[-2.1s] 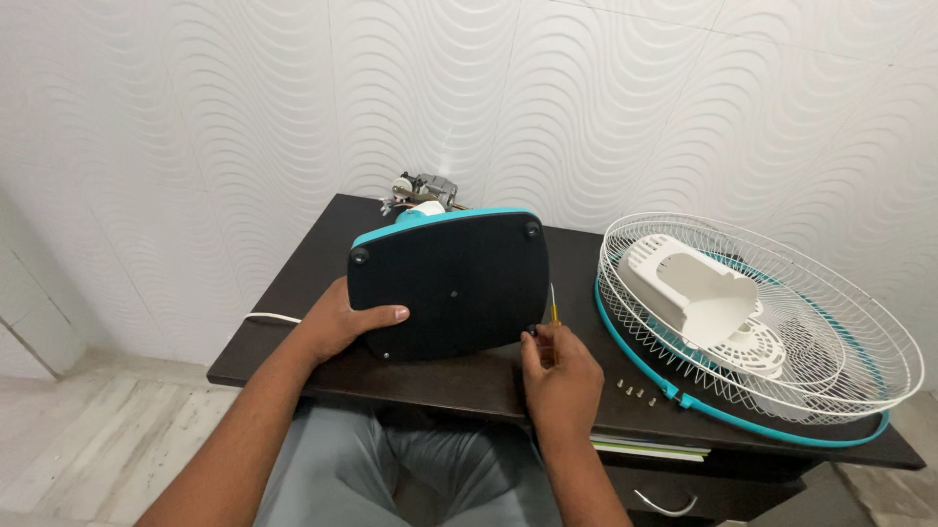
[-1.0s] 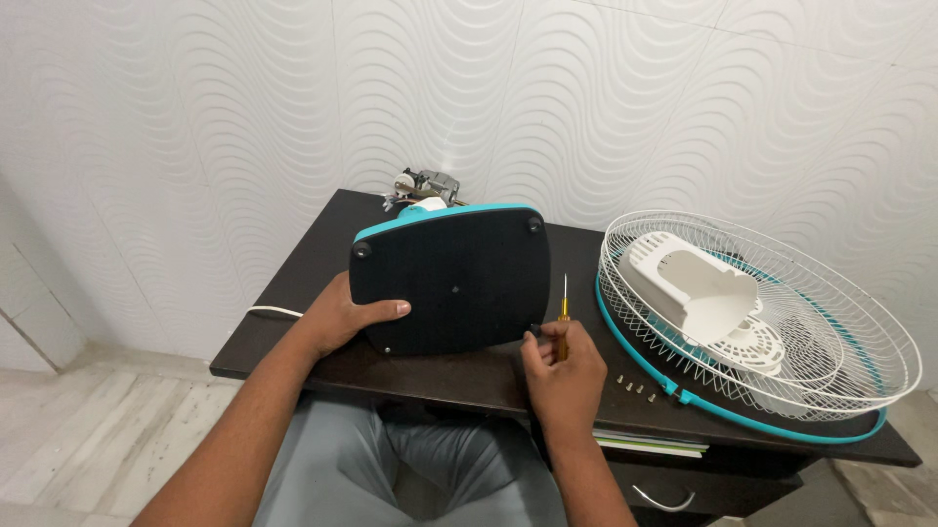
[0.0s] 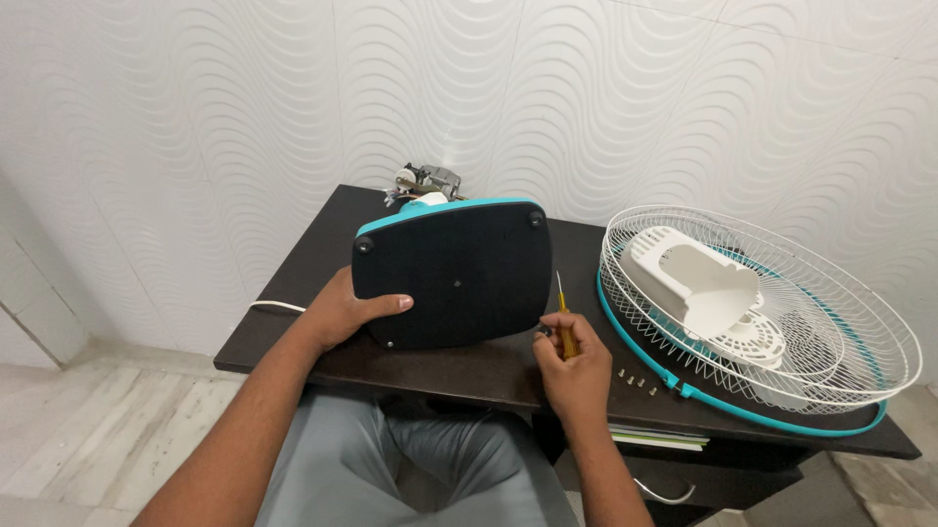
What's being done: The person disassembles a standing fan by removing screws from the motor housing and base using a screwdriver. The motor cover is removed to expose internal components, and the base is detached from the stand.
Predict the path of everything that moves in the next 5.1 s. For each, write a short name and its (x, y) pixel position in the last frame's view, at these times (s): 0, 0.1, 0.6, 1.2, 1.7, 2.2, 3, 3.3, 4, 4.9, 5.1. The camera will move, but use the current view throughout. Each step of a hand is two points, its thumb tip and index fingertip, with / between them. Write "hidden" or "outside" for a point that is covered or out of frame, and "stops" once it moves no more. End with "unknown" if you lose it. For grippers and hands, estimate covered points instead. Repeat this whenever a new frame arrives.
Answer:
yellow-handled screwdriver: (564, 315) (567, 316) (557, 319) (580, 328) (694, 356) (688, 367) (695, 366) (672, 352) (495, 339) (563, 259) (563, 259)
black rubber foot with screw: (544, 331) (550, 336) (535, 331) (556, 353) (671, 386) (669, 398) (658, 394) stops
right hand: (540, 336)/(545, 326) (542, 339)/(550, 333) (533, 336)/(535, 328) (560, 355)/(560, 345) (670, 387)/(674, 376) (672, 401)/(673, 390) (678, 398)/(676, 380) (666, 391)/(656, 366) (501, 355)/(505, 319) (567, 252)/(555, 267) (574, 246)/(553, 270)

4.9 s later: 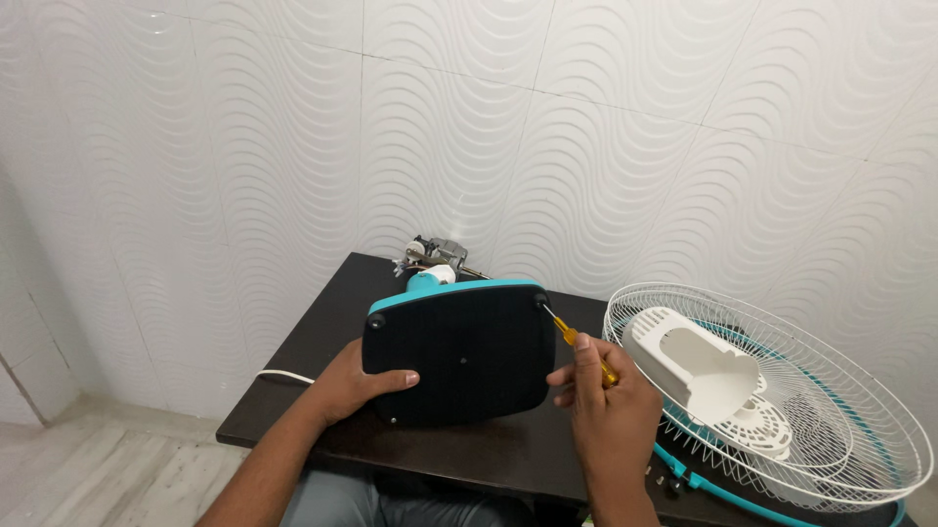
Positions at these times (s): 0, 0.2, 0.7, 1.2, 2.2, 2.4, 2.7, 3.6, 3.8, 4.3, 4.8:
right hand: (581, 336)/(568, 348) (588, 331)/(566, 351) (553, 338)/(551, 353) (551, 330)/(551, 338) (559, 324)/(573, 316) (554, 329)/(574, 330) (558, 331)/(567, 316) (561, 329)/(573, 327) (558, 335)/(567, 314) (551, 330)/(569, 318) (563, 343)/(565, 322)

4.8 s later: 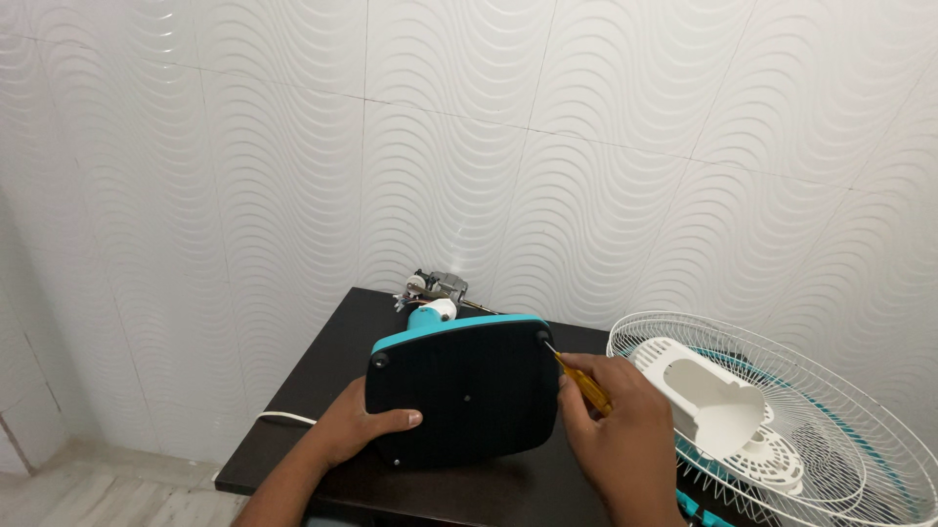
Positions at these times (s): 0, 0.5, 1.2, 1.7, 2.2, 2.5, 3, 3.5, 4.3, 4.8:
yellow-handled screwdriver: (575, 373) (593, 319) (584, 310) (585, 316) (592, 358) (587, 382) (584, 375) (574, 376) (565, 373) (597, 342)
right hand: (566, 379)/(567, 357) (538, 346)/(557, 336) (541, 349)/(549, 330) (537, 343)/(549, 334) (578, 363)/(597, 355) (588, 383)/(592, 387) (581, 375)/(583, 380) (566, 381)/(579, 367) (559, 374)/(567, 362) (566, 363)/(570, 341)

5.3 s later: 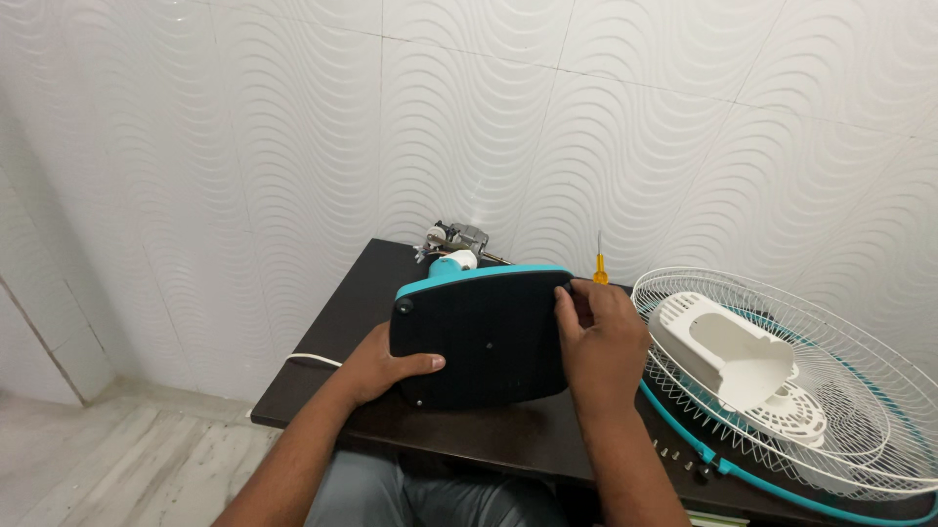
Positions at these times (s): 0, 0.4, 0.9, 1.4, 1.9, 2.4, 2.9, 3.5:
yellow-handled screwdriver: (601, 272) (603, 261) (608, 314) (629, 427) (796, 487) (783, 490) (790, 498) (736, 484)
black rubber foot with screw: (566, 290) (573, 294) (582, 340) (605, 451) (742, 482) (730, 484) (734, 482) hidden
right hand: (559, 293)/(575, 287) (564, 296)/(579, 291) (581, 342)/(582, 328) (605, 455)/(608, 445) (745, 491)/(754, 480) (730, 490)/(738, 479) (730, 493)/(751, 477) (687, 484)/(694, 470)

